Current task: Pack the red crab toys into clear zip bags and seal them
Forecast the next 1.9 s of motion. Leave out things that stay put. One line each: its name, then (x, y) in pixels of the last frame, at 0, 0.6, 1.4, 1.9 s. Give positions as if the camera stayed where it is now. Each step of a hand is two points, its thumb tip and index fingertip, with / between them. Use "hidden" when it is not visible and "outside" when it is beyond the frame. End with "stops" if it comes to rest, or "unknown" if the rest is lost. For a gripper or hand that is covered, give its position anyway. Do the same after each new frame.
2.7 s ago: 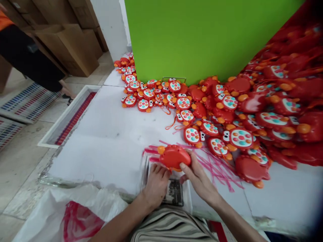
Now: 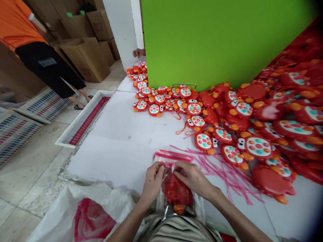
pink seal backing strip: (170, 165) (167, 166) (197, 162) hidden
right hand: (176, 171)/(174, 173) (167, 167)/(167, 168) (208, 160)/(204, 160) (267, 177)/(264, 176)

